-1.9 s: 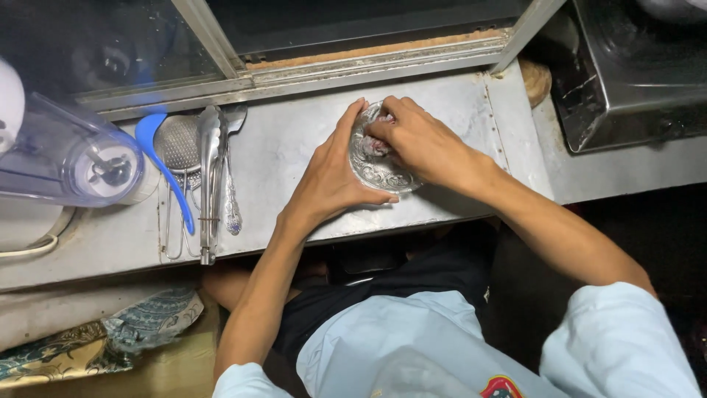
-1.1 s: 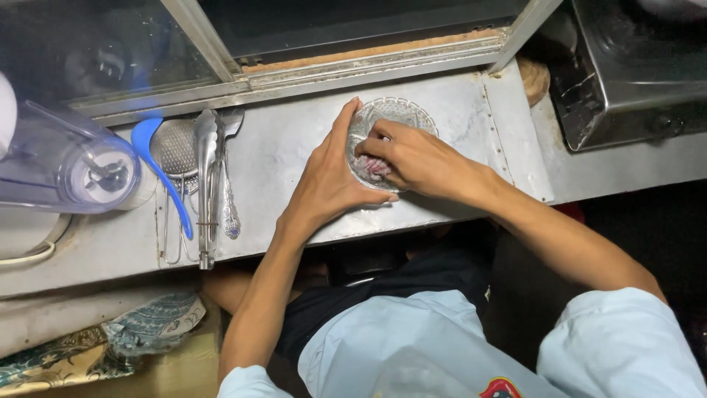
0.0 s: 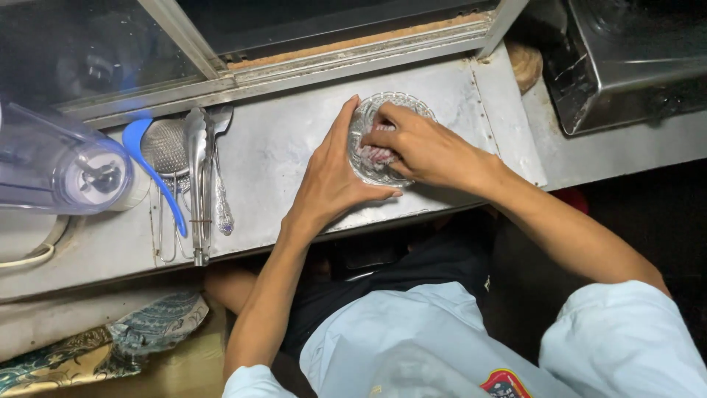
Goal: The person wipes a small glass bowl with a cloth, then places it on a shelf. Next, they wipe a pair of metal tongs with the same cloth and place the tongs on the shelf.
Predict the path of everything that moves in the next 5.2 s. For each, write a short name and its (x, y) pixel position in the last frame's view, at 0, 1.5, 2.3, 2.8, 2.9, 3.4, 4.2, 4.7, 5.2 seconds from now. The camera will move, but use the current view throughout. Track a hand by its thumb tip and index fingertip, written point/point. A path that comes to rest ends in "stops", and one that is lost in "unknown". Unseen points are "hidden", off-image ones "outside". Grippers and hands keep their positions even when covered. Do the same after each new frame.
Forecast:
small patterned glass bowl: (392, 139) (385, 138) (391, 140) (377, 137) (378, 137) (382, 141) (395, 90) (401, 68) (414, 30)
red and white checked cloth: (378, 150) (371, 120) (404, 147) (463, 114) (459, 122) (467, 122) stops
left hand: (402, 200)/(355, 97) (400, 190)/(352, 95) (405, 197)/(353, 103) (385, 192)/(359, 140) (385, 190)/(355, 159) (377, 186)/(342, 169) (353, 104)/(353, 119) (362, 83)/(324, 37) (413, 78)/outside
right hand: (392, 164)/(374, 146) (379, 127)/(360, 107) (405, 169)/(392, 149) (466, 121)/(455, 87) (458, 129)/(455, 96) (428, 152)/(414, 124) (451, 73)/(439, 101) (413, 136)/(447, 30) (417, 85)/outside

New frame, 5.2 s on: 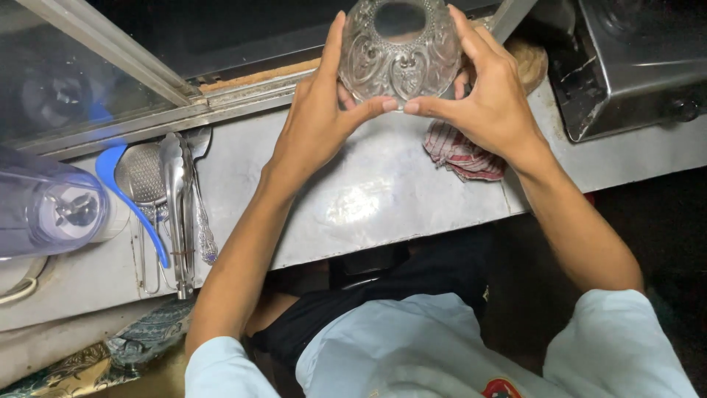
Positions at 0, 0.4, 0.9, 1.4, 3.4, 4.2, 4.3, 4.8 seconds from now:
small patterned glass bowl: (399, 46) (408, 2) outside outside outside outside outside outside
left hand: (398, 102)/(337, 13) (403, 37)/outside (390, 35)/outside (401, 43)/(340, 20) outside (378, 19)/outside (380, 18)/outside (380, 17)/outside
right hand: (404, 106)/(451, 4) (407, 41)/(443, 7) (397, 33)/(447, 24) (399, 29)/outside outside (438, 13)/outside (435, 14)/outside (426, 11)/outside

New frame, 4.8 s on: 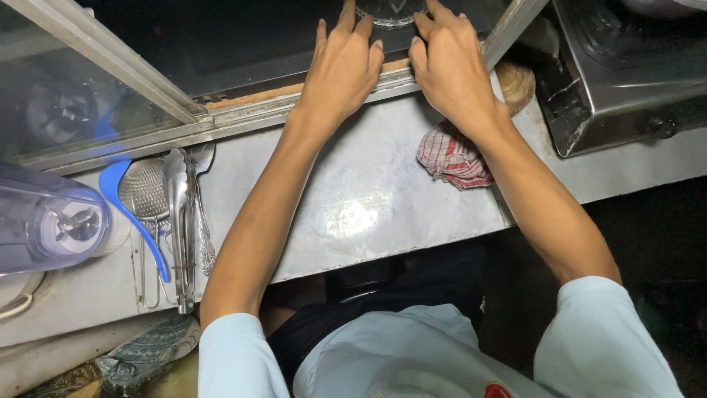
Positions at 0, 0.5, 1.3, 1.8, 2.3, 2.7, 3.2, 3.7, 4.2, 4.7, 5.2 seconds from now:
red and white checked cloth: (453, 157) (453, 157) (453, 157) (453, 157) (453, 157) (453, 157) (453, 157) (443, 148) (351, 173) (322, 167) (331, 164)
metal tongs: (179, 229) (179, 229) (179, 229) (179, 229) (177, 227) (229, 218) (329, 187) (349, 170) (329, 187) (332, 175) (330, 176)
left hand: (377, 42)/(369, 18) (356, 82)/(367, 73) (211, 174)/(213, 159) (166, 217)/(155, 209) (178, 227)/(157, 205) (230, 221)/(211, 200) (342, 200)/(334, 177) (350, 184)/(347, 161) (302, 222)/(293, 187) (304, 202)/(301, 188) (304, 199)/(301, 186)
right hand: (420, 37)/(417, 25) (417, 78)/(409, 66) (283, 152)/(284, 149) (206, 201)/(208, 199) (197, 209)/(202, 208) (237, 207)/(242, 211) (342, 176)/(367, 172) (447, 164)/(441, 126) (357, 185)/(346, 153) (320, 193)/(312, 177) (323, 190)/(320, 175)

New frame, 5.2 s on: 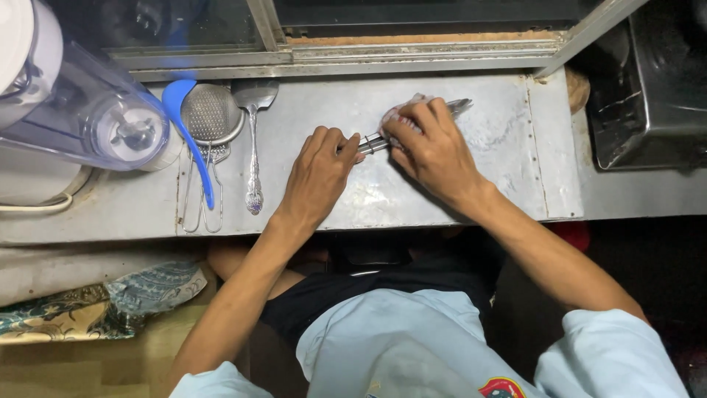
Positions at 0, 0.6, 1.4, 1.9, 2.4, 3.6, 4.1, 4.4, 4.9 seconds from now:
red and white checked cloth: (402, 121) (401, 129) (414, 124) (404, 131) (404, 130) (428, 121) (446, 116) (469, 103) (480, 98)
metal tongs: (391, 136) (392, 138) (402, 133) (403, 138) (404, 134) (411, 134) (418, 132) (420, 126) (429, 124)
left hand: (360, 155)/(360, 141) (363, 154)/(364, 139) (366, 153)/(365, 137) (370, 155)/(369, 140) (370, 150)/(370, 135) (392, 143)/(389, 125) (393, 146)/(389, 130) stops
right hand: (385, 148)/(383, 133) (390, 147)/(389, 133) (401, 147)/(400, 130) (396, 153)/(388, 134) (394, 150)/(385, 131) (419, 141)/(413, 123) (443, 126)/(436, 106) (459, 115)/(453, 94) (471, 103)/(465, 86)

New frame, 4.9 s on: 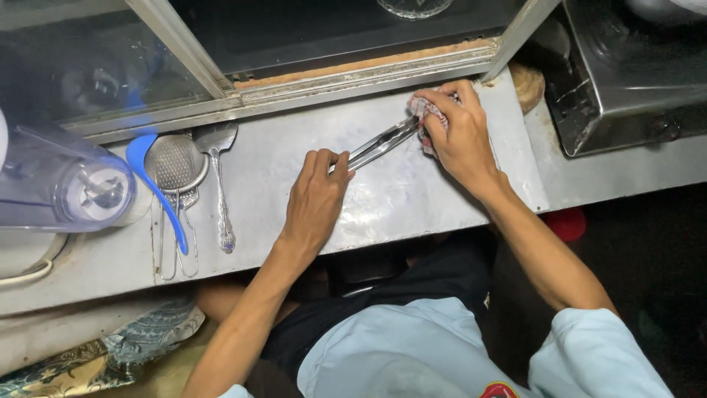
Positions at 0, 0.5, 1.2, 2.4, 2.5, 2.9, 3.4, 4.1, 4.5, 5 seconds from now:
red and white checked cloth: (429, 113) (413, 122) (399, 126) (425, 127) (428, 120) (396, 136) (382, 132) (408, 129) (418, 129) (420, 138)
metal tongs: (377, 147) (377, 153) (367, 156) (376, 156) (374, 151) (369, 156) (362, 158) (369, 153) (374, 154) (376, 160)
right hand: (420, 119)/(412, 104) (409, 131)/(400, 118) (389, 155)/(383, 119) (431, 141)/(415, 117) (441, 140)/(420, 116) (393, 151)/(384, 129) (369, 161)/(360, 145) (397, 145)/(389, 134) (413, 137)/(406, 127) (417, 136)/(407, 123)

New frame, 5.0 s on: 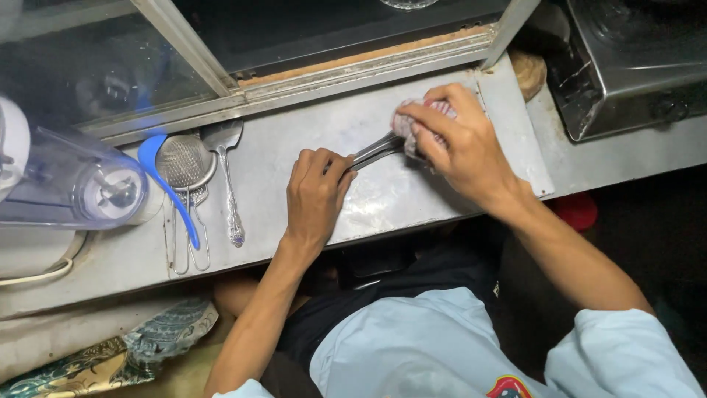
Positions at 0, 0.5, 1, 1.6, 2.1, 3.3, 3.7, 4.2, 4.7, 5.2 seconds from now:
red and white checked cloth: (420, 124) (363, 153) (382, 138) (380, 136) (373, 145) (400, 129) (429, 115) (390, 134) (369, 147) (377, 143)
right hand: (417, 122)/(407, 109) (361, 165)/(353, 153) (374, 153)/(368, 144) (371, 152)/(365, 143) (367, 158)/(360, 149) (396, 138)/(389, 128) (420, 118)/(410, 110) (381, 147)/(373, 137) (368, 157)/(360, 148) (378, 154)/(369, 145)

